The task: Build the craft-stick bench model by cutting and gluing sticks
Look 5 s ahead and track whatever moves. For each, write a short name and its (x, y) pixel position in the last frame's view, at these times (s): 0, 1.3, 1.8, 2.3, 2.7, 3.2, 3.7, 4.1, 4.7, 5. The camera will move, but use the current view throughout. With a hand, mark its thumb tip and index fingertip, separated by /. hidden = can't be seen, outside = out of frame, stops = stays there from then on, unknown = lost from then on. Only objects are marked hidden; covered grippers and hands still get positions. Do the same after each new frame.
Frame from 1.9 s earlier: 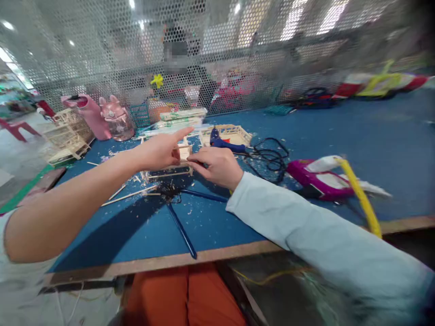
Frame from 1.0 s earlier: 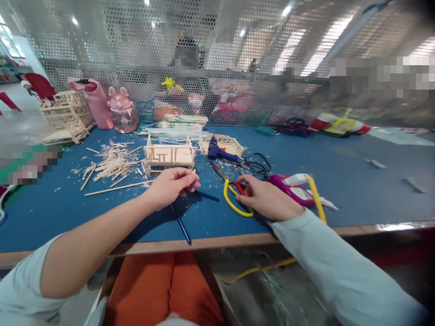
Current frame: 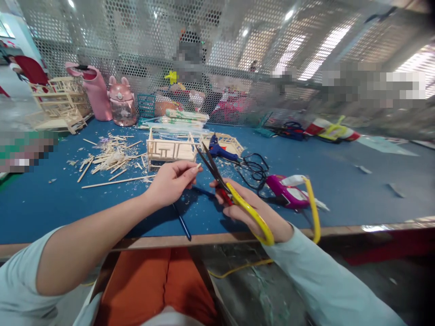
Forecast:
scissors with yellow and red handles: (229, 188) (225, 197) (225, 193) (224, 192) (248, 193) (252, 190) (257, 186) stops
short wooden stick: (198, 167) (202, 174) (199, 173) (199, 175) (195, 177) (189, 167) (184, 157) (187, 154) stops
left hand: (202, 169)/(202, 174) (204, 175)/(204, 185) (200, 176)/(200, 188) (200, 176)/(200, 189) (189, 178)/(200, 178) (185, 171)/(186, 166) (170, 149)/(184, 122) (181, 153)/(194, 134) stops
right hand: (225, 209)/(210, 187) (219, 204)/(210, 196) (219, 202)/(210, 183) (219, 197)/(209, 183) (244, 197)/(247, 188) (191, 170)/(192, 172) (191, 155)/(189, 158) (191, 154)/(187, 156) (196, 154)/(196, 153) (196, 156)/(198, 151)

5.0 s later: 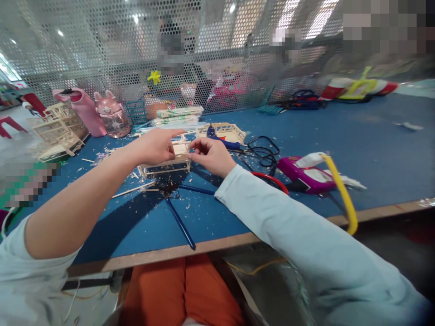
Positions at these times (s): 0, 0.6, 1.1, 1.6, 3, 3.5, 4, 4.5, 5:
short wooden stick: (182, 155) (180, 155) (181, 155) (194, 154) (183, 166) (187, 171) (192, 178) stops
thin wooden stick: hidden hidden hidden hidden (112, 180) (120, 180) (136, 176) (178, 162) (179, 158)
left hand: (171, 157)/(184, 132) (169, 159)/(186, 133) (175, 158)/(185, 131) (173, 156)/(185, 132) (111, 181)/(110, 183) (118, 184)/(115, 190) (130, 177)/(132, 178) (169, 159)/(170, 157) (166, 157)/(175, 124)
right hand: (188, 156)/(191, 150) (185, 155)/(185, 157) (186, 155)/(185, 157) (199, 157)/(194, 156) (187, 162)/(185, 165) (193, 169)/(192, 172) (181, 165)/(179, 158) (186, 157)/(185, 160) (189, 155)/(189, 157)

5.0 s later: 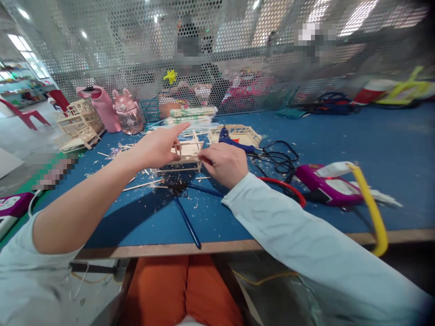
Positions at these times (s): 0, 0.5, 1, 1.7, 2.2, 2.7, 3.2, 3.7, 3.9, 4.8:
thin wooden stick: (190, 158) (192, 156) (193, 156) (203, 154) stops
left hand: (177, 156)/(189, 124) (182, 158)/(196, 132) (181, 159)/(195, 133) (134, 115)/(130, 100) (137, 149)/(135, 141) (140, 153)/(141, 146) (142, 154)/(143, 147) (134, 151)/(131, 143) (177, 178)/(177, 164) (188, 176)/(187, 172)

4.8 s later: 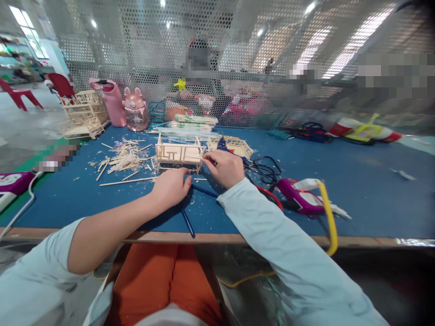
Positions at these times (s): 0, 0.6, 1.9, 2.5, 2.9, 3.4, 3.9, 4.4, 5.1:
blue-handled cutting pliers: (188, 201) (188, 201) (243, 193) (218, 175) (216, 174) (214, 178) (209, 183) (208, 177) (194, 193)
thin wooden stick: (202, 159) (191, 167) (205, 184) (196, 165) (196, 168) (196, 172) (194, 173) (190, 171) (167, 148)
left hand: (190, 175)/(188, 172) (195, 170)/(198, 175) (215, 197)/(204, 200) (198, 168)/(203, 173) (197, 170)/(204, 177) (199, 172)/(195, 185) (196, 172)/(193, 186) (191, 169)/(191, 182) (168, 150)/(171, 155)
right hand: (203, 159)/(203, 162) (231, 188)/(233, 183) (209, 218)/(210, 182) (228, 196)/(210, 168) (231, 195)/(210, 167) (223, 192)/(210, 170) (220, 195)/(209, 170) (219, 185)/(208, 164) (201, 202)/(198, 186)

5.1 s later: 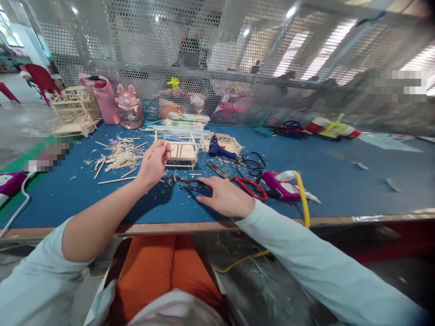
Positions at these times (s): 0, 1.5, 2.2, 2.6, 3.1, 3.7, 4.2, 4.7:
thin wooden stick: (166, 145) (189, 152) (191, 154) (189, 153) (189, 156) (189, 153) (193, 163) (184, 164)
left hand: (167, 147)/(170, 152) (182, 152)/(195, 136) (183, 151)/(195, 132) (181, 153)/(193, 134) (181, 151)/(191, 130) (181, 152)/(191, 130) (194, 161)/(192, 152) (192, 158)/(186, 162)
right hand: (198, 195)/(195, 180) (194, 153)/(192, 155) (196, 154)/(198, 148) (192, 154)/(192, 153) (196, 157)/(193, 149) (196, 153)/(194, 154) (193, 168)/(192, 171) (212, 169)/(213, 177)

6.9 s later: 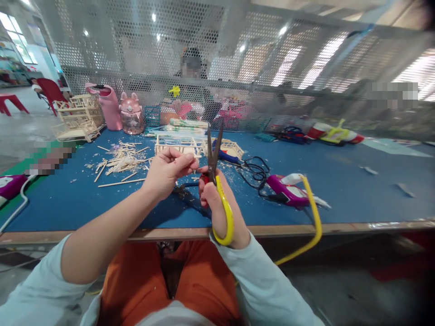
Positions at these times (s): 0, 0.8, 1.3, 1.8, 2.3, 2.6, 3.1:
left hand: (199, 155)/(182, 159) (204, 162)/(189, 164) (205, 166)/(190, 167) (201, 168)/(199, 165) (196, 175)/(203, 177) (194, 176)/(201, 181) (201, 173)/(204, 175)

